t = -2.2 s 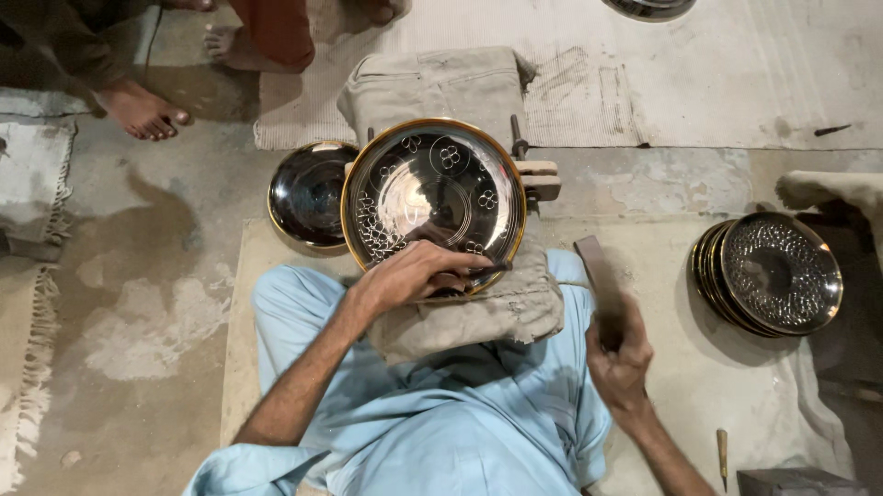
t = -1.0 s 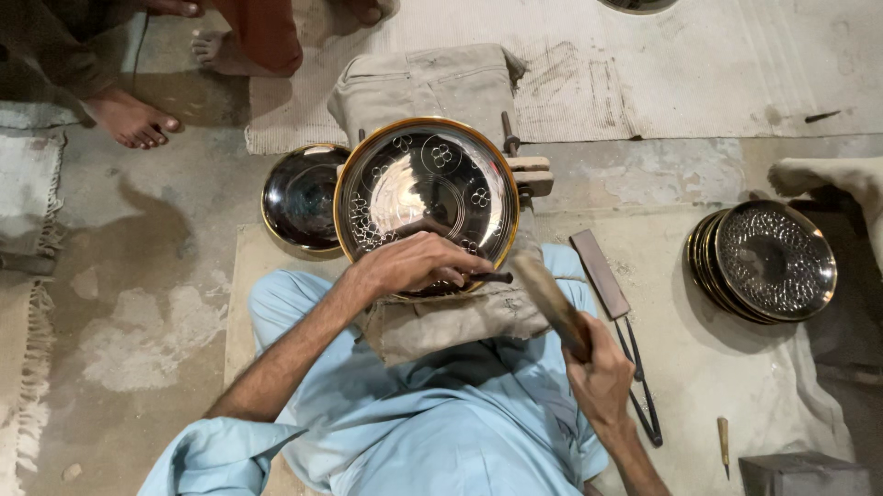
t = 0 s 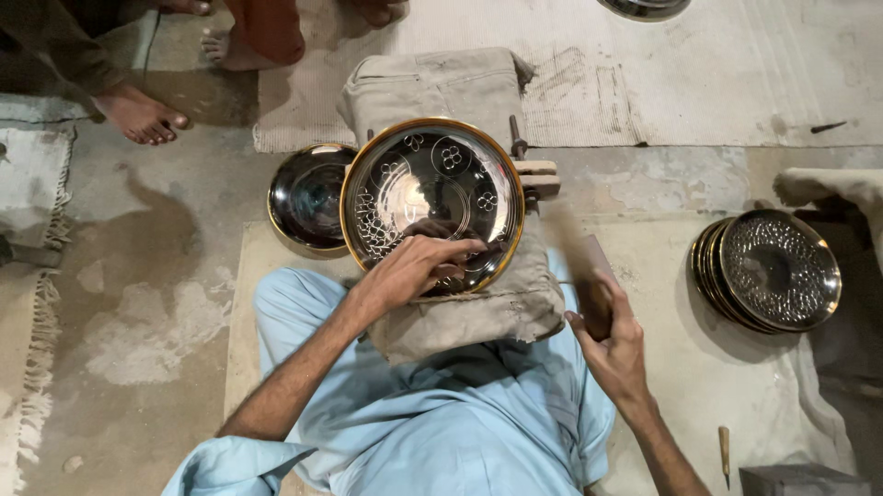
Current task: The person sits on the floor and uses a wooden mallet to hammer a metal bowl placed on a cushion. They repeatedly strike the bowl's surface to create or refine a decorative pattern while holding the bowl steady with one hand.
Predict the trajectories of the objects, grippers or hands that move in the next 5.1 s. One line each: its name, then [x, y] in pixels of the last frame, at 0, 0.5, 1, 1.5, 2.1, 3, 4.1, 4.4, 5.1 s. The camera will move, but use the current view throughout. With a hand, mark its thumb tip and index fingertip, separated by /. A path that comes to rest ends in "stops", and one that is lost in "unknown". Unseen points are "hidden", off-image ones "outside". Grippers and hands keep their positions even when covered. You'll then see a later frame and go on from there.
wooden mallet stick: [585, 282] [562, 282] [586, 256] [558, 291] [568, 317] [568, 242] [553, 301] [584, 330] [570, 330]
small dark metal chisel: [481, 249] [465, 240] [463, 243] [476, 253] [466, 245] [450, 235] [485, 260] [487, 277] [481, 261]
left hand: [458, 276]/[482, 242] [460, 273]/[475, 234] [462, 272]/[475, 231] [458, 278]/[486, 249] [456, 270]/[474, 237] [456, 262]/[465, 223] [456, 273]/[488, 249] [451, 281]/[486, 262] [454, 271]/[488, 252]
right hand: [572, 315]/[600, 274] [585, 327]/[580, 270] [580, 306]/[602, 244] [583, 336]/[584, 283] [579, 363]/[590, 310] [581, 299]/[594, 232] [576, 351]/[582, 303] [573, 354]/[595, 318] [553, 358]/[569, 332]

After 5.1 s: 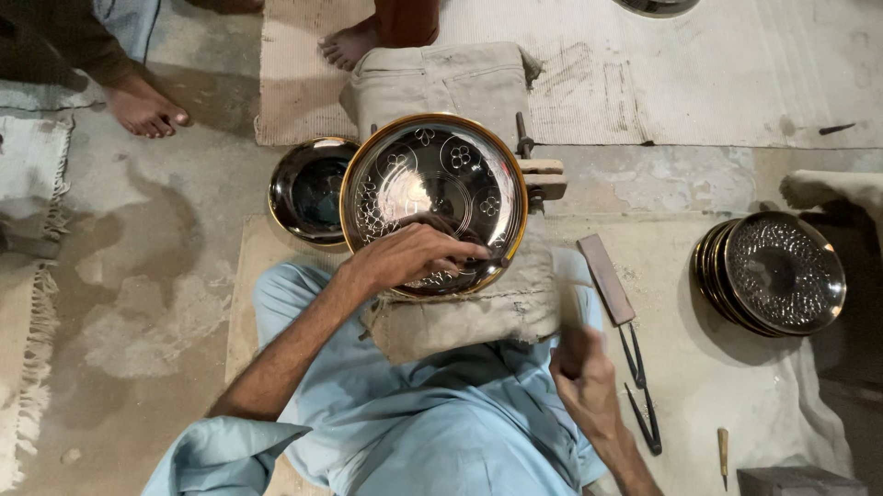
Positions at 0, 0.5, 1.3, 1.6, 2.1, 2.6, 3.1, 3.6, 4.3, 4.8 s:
wooden mallet stick: [571, 328] [546, 307] [563, 266] [580, 269] [546, 268] [510, 190] [503, 170] [513, 174] [506, 184] [521, 195]
small dark metal chisel: [481, 258] [476, 247] [462, 239] [462, 242] [432, 225] [418, 223] [419, 221] [429, 223] stops
left hand: [454, 267]/[489, 248] [452, 266]/[484, 241] [450, 265]/[466, 227] [449, 263]/[465, 229] [432, 249]/[436, 210] [436, 249]/[411, 216] [434, 247]/[414, 215] [437, 251]/[426, 215] [437, 245]/[417, 208] [444, 246]/[438, 205]
right hand: [554, 356]/[570, 330] [556, 361]/[567, 318] [573, 322]/[587, 257] [567, 312]/[600, 256] [575, 322]/[569, 260] [555, 238]/[548, 183] [545, 193]/[510, 147] [566, 213]/[531, 164] [553, 180]/[501, 154] [563, 203]/[545, 174]

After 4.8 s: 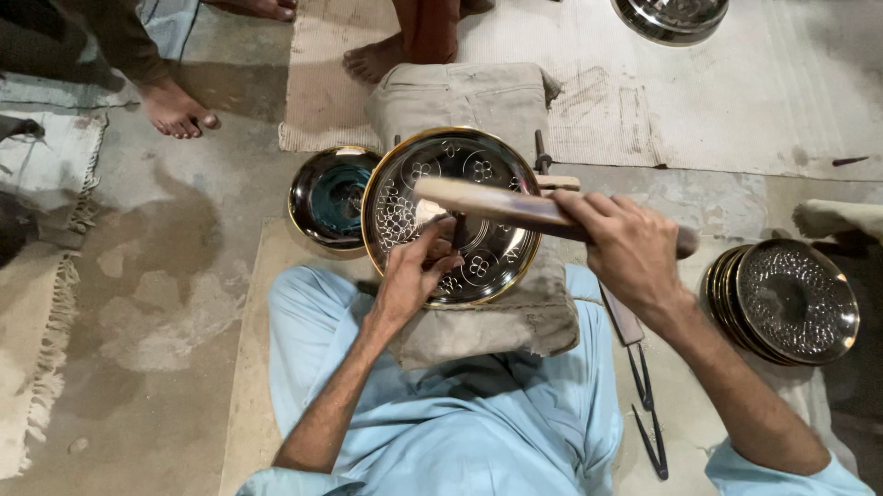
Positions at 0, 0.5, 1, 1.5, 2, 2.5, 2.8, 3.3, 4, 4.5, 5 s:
wooden mallet stick: [538, 214] [560, 231] [561, 236] [571, 269] [596, 293] [592, 297] [557, 275] [553, 259] [589, 220] [546, 212] [526, 206]
small dark metal chisel: [446, 236] [459, 242] [468, 247] [487, 253] [498, 263] [495, 262] [486, 257] [468, 243] [463, 244] [446, 230] [437, 236]
left hand: [460, 260]/[456, 220] [461, 267]/[471, 227] [468, 270]/[481, 233] [470, 276]/[497, 241] [472, 279]/[506, 259] [470, 277]/[502, 256] [460, 270]/[494, 249] [461, 266]/[476, 226] [458, 268]/[469, 232] [453, 253]/[445, 217] [455, 251]/[437, 206]
right hand: [580, 223]/[563, 194] [600, 278]/[595, 236] [596, 278]/[591, 251] [611, 309]/[608, 280] [590, 311]/[595, 292] [587, 316]/[589, 291] [596, 311]/[591, 284] [598, 299]/[587, 270] [582, 290]/[582, 242] [584, 262]/[582, 210] [571, 219]/[526, 179]

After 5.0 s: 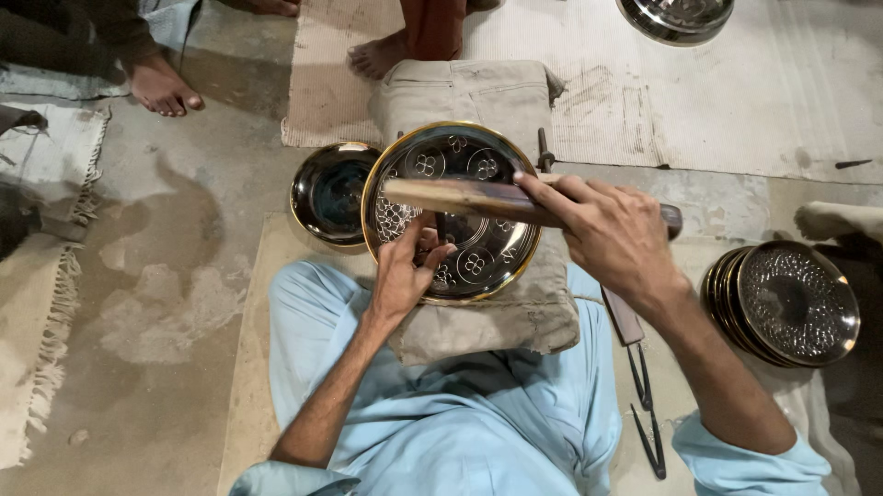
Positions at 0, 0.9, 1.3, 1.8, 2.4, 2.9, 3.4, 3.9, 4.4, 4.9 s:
wooden mallet stick: [521, 204] [562, 217] [566, 234] [564, 253] [579, 270] [581, 251] [581, 228] [554, 216] [541, 215] [580, 221]
small dark metal chisel: [433, 233] [459, 230] [474, 244] [483, 248] [489, 255] [476, 241] [465, 233] [454, 228] [449, 227] [421, 214]
left hand: [451, 248]/[433, 203] [459, 255]/[464, 219] [461, 266]/[487, 231] [462, 262]/[493, 240] [467, 264]/[497, 247] [460, 256]/[481, 228] [456, 253]/[467, 218] [451, 252]/[456, 215] [447, 254]/[453, 215] [428, 237]/[417, 201]
right hand: [566, 217]/[522, 176] [575, 259]/[579, 210] [590, 274]/[597, 241] [592, 289]/[597, 262] [590, 284]/[601, 269] [588, 281]/[598, 254] [586, 265]/[598, 233] [590, 258]/[591, 222] [587, 264]/[579, 222] [579, 275]/[596, 243]

